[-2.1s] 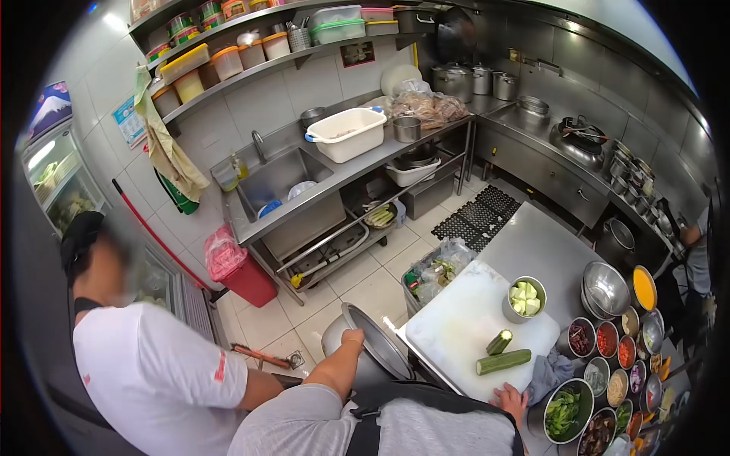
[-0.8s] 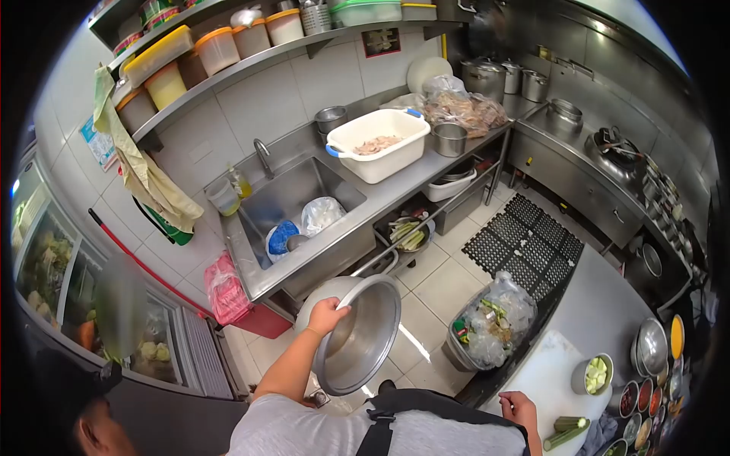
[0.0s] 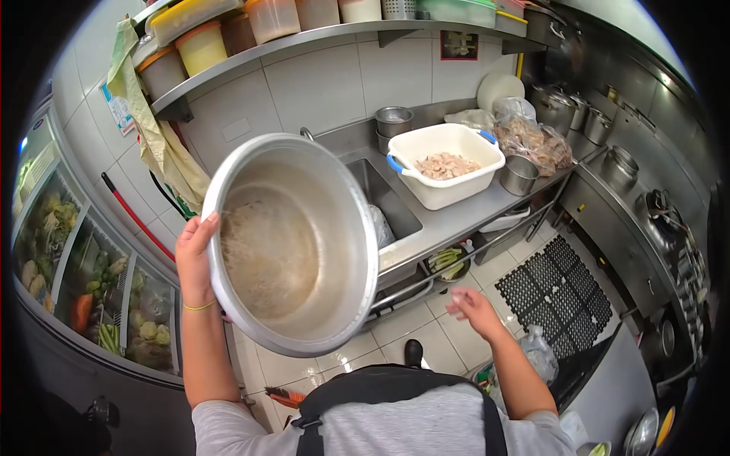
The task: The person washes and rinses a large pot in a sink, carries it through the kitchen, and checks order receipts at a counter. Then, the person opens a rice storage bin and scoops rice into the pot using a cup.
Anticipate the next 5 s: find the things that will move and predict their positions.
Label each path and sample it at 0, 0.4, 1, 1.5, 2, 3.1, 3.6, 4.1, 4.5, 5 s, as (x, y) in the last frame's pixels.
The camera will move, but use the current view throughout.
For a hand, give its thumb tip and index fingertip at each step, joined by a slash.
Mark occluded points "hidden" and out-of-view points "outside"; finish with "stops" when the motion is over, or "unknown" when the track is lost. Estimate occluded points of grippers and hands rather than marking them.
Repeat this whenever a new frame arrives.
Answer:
large aluminium pot: (291, 244) (286, 213) (312, 203) (310, 208) (309, 212) (368, 170) (372, 156) stops
white tub of chicken with blue handles: (446, 164) (446, 164) (453, 163) (481, 174) (477, 163) stops
stacked small steel pot and bowl: (394, 125) (394, 125) (394, 125) (394, 125) (392, 126) (431, 115) stops
left hand: (211, 214)/(212, 223) (233, 167)/(234, 174) (271, 153)/(272, 156) (267, 161)/(269, 162) (264, 183)/(265, 183) (318, 160)/(323, 159) (315, 140)/(314, 149) (342, 117)/(335, 126) (324, 85)/(317, 94) (180, 194)/(180, 196)
right hand: (458, 297)/(454, 291) (456, 181)/(451, 187) (492, 166)/(491, 169) (516, 145)/(519, 143) (379, 149)/(375, 142) (414, 160)/(407, 143) (395, 167)/(395, 156) (392, 166)/(394, 156) (385, 168)/(386, 154) (318, 250)/(311, 233)

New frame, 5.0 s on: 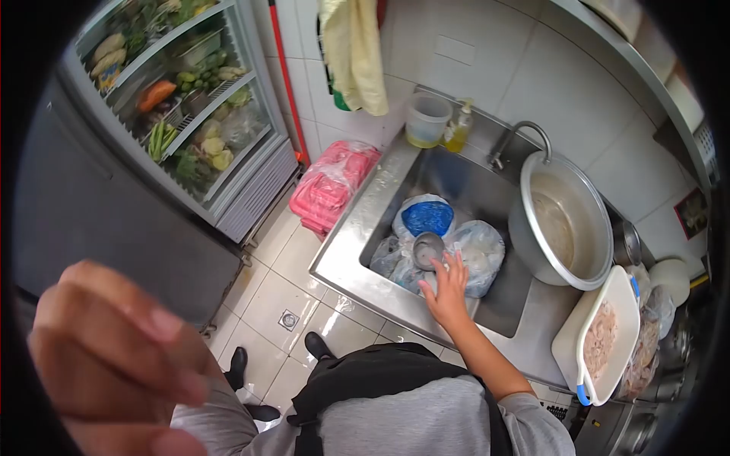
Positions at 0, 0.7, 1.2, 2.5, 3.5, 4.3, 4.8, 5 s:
red plastic rice bin: (325, 219) (325, 219) (337, 203) (339, 205) (338, 193) stops
red bin lid wrapped in plastic: (334, 185) (334, 185) (334, 181) (341, 186) (336, 182) (306, 122) (287, 160) (286, 168)
right hand: (423, 284)/(434, 260) (290, 198)/(299, 196) (355, 205)/(363, 222) (359, 219)/(360, 232) (376, 158)/(383, 169) (303, 137)/(307, 140) (315, 161)/(317, 161) (334, 182)/(341, 173)

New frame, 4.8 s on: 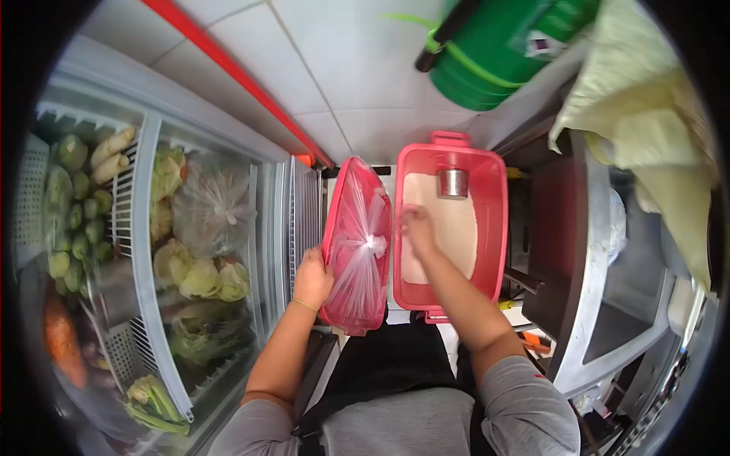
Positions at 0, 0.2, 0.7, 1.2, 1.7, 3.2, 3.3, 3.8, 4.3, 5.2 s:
red bin lid wrapped in plastic: (357, 246) (353, 248) (341, 235) (341, 235) (339, 232) (372, 242) (371, 242) (347, 224) (341, 222) (362, 233)
steel measuring cup: (453, 184) (453, 184) (457, 192) (418, 224) (445, 269) hidden hidden (448, 247) (432, 236) (605, 260)
left hand: (325, 266)/(319, 247) (327, 270)/(321, 255) (317, 261)/(310, 246) (315, 259)/(308, 245) (303, 253)/(298, 235) (301, 248)/(294, 239) (303, 249)/(296, 239) (304, 241)/(300, 223) (307, 248)/(302, 229) (305, 232)/(299, 221)
right hand: (399, 212)/(399, 209) (420, 209)/(424, 188) (460, 192)/(464, 201) (427, 232)/(423, 208) (464, 260)/(461, 237) unknown

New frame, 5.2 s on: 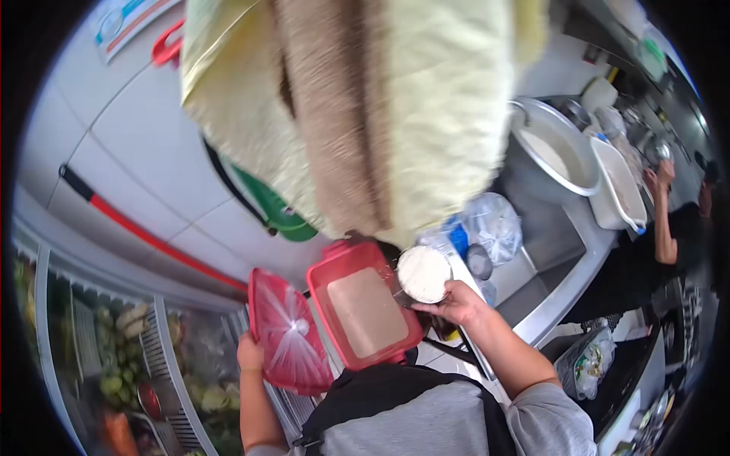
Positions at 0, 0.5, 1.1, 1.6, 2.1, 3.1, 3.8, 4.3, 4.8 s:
steel measuring cup: (422, 276) (588, 140) (452, 249) (367, 304) (355, 328) (533, 197) (607, 90) (354, 322) (359, 313)
left hand: (258, 339)/(254, 335) (260, 332)/(255, 326) (259, 333)/(255, 328) (269, 341)/(263, 331) (272, 346)/(267, 336) (267, 337)/(260, 335) (264, 341)/(259, 333) (264, 346)/(258, 337) (268, 352)/(261, 342)
right hand: (439, 286)/(428, 274) (593, 146)/(606, 137) (553, 170)/(552, 161) (365, 301)/(377, 287) (364, 328)/(355, 317) (551, 212)/(539, 199) (608, 104)/(623, 90) (362, 322)/(363, 315) (364, 313)/(358, 302)

